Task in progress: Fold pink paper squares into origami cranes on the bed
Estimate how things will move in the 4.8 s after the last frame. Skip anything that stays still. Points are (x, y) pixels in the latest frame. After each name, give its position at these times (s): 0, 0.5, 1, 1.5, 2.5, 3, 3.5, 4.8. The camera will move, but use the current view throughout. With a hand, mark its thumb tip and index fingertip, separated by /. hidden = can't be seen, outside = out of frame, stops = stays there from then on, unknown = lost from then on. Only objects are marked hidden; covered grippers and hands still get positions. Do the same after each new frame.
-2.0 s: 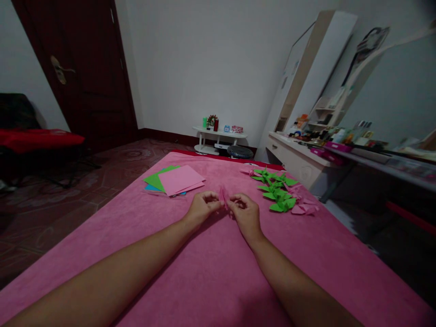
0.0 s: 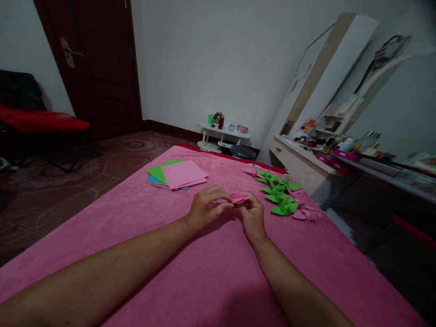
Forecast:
partly folded pink origami paper: (239, 198) (235, 198) (236, 196) (235, 196) (236, 199) (225, 205) (229, 193) (226, 206)
left hand: (232, 205)/(233, 203) (234, 207)/(231, 200) (232, 201)/(230, 200) (233, 204)/(232, 203) (232, 203)/(234, 201) (227, 195)/(223, 198) (225, 195)/(221, 196) (230, 201)/(221, 210)
right hand: (236, 201)/(234, 197) (235, 201)/(233, 199) (235, 200)/(235, 200) (235, 201)/(234, 202) (233, 202)/(232, 200) (226, 204)/(227, 206) (236, 198)/(236, 198) (229, 203)/(228, 205)

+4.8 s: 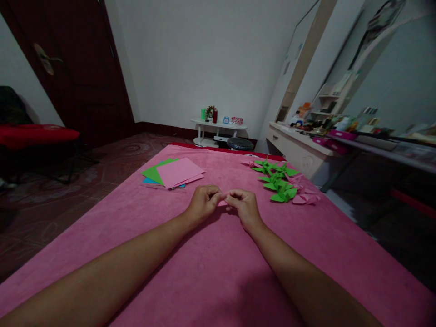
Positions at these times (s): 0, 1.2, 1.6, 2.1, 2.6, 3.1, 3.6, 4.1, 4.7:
partly folded pink origami paper: (223, 199) (227, 199) (223, 195) (222, 195) (223, 188) (220, 189) (224, 194) stops
left hand: (226, 194)/(219, 204) (227, 192)/(213, 201) (224, 188)/(220, 200) (223, 191)/(212, 198) (208, 175)/(219, 193) (221, 186)/(218, 192) (224, 192)/(222, 197) stops
right hand: (226, 196)/(225, 199) (230, 192)/(230, 200) (233, 193)/(232, 184) (226, 196)/(225, 192) (234, 187)/(235, 187) (226, 193)/(229, 194) (230, 190)/(232, 202) stops

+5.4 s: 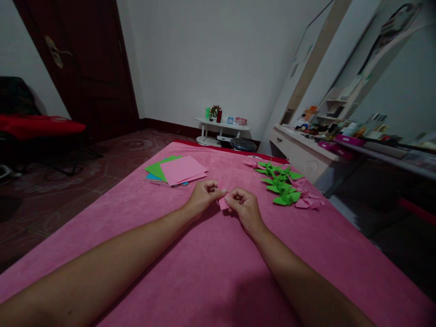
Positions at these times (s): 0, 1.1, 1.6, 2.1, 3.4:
partly folded pink origami paper: (223, 201) (233, 189) (231, 194) (231, 192) (233, 205)
left hand: (229, 192)/(220, 194) (231, 192)/(229, 195) (232, 191)/(227, 202) (234, 194)/(224, 205) (235, 209)/(231, 217)
right hand: (226, 197)/(231, 203) (233, 193)/(237, 197) (232, 192)/(234, 198) (234, 188)/(234, 198) (241, 185)/(235, 202)

